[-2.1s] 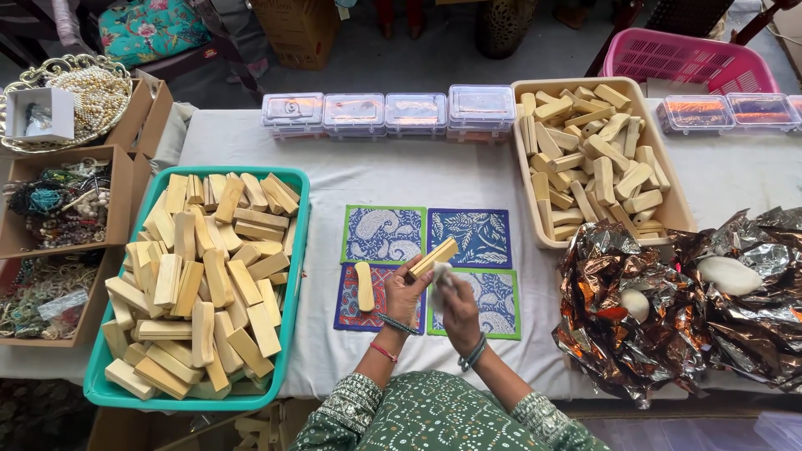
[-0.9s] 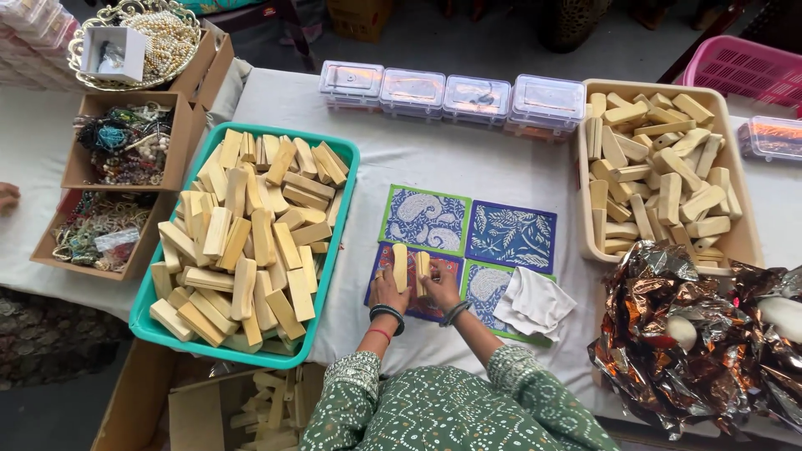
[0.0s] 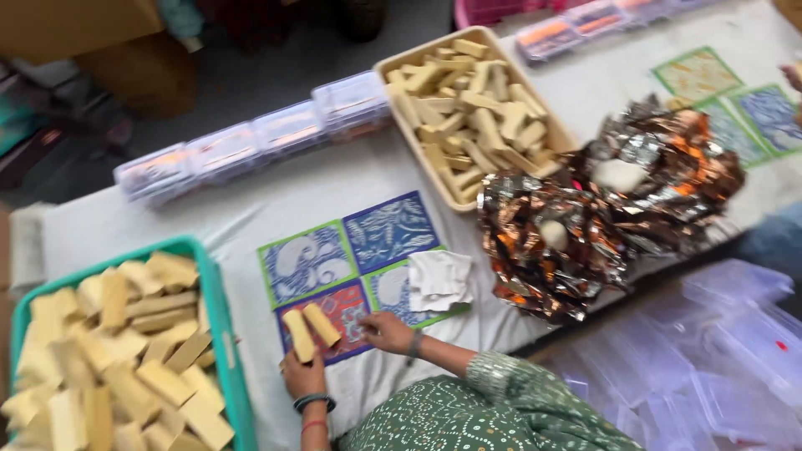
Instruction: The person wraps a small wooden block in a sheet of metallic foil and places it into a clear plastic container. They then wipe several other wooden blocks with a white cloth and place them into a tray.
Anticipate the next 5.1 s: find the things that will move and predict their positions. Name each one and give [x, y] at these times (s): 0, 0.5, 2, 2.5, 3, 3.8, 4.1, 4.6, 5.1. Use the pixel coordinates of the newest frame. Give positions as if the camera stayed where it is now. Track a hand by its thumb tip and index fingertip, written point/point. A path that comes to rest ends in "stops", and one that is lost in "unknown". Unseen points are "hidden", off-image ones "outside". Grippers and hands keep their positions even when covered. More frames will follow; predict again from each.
metallic foil sheet: hidden [556, 240] [555, 230] [558, 224] [549, 224] [561, 233] [567, 225] [559, 215] [443, 261]
left hand: [316, 348]/[295, 349] [317, 342]/[292, 342] [318, 351]/[289, 346] [315, 348]/[287, 343] [314, 349]/[286, 344] [384, 302]/[380, 288] [548, 254]/[553, 223] [533, 248]/[533, 236] [382, 294]/[381, 284]
right hand: [363, 335]/[357, 322] [582, 233]/[582, 230] [570, 213]/[575, 209] [583, 209]/[581, 194] [550, 237]/[557, 228] [581, 219]/[581, 225] [581, 227]/[577, 234] [639, 216]/[632, 224] [493, 260]/[489, 260]

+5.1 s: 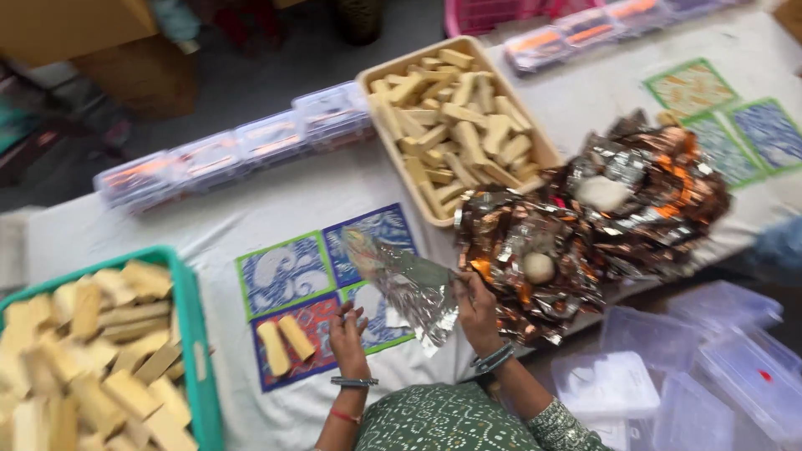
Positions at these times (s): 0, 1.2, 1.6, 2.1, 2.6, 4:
flat rounded wooden block: [273, 348] [273, 348] [273, 348] [273, 348] [273, 348] [341, 289]
metallic foil sheet: [407, 283] [362, 325] [355, 320] [345, 318] stops
left hand: [351, 315]/[351, 304] [339, 313]/[332, 295] [370, 320]/[355, 291] [370, 339]/[356, 302] [362, 342]/[342, 307] [367, 343]/[346, 304]
right hand: [457, 283]/[454, 282] [404, 311]/[403, 307] [394, 351]/[395, 345] [356, 320]/[346, 303] [350, 307]/[348, 289] [340, 296]/[333, 286]

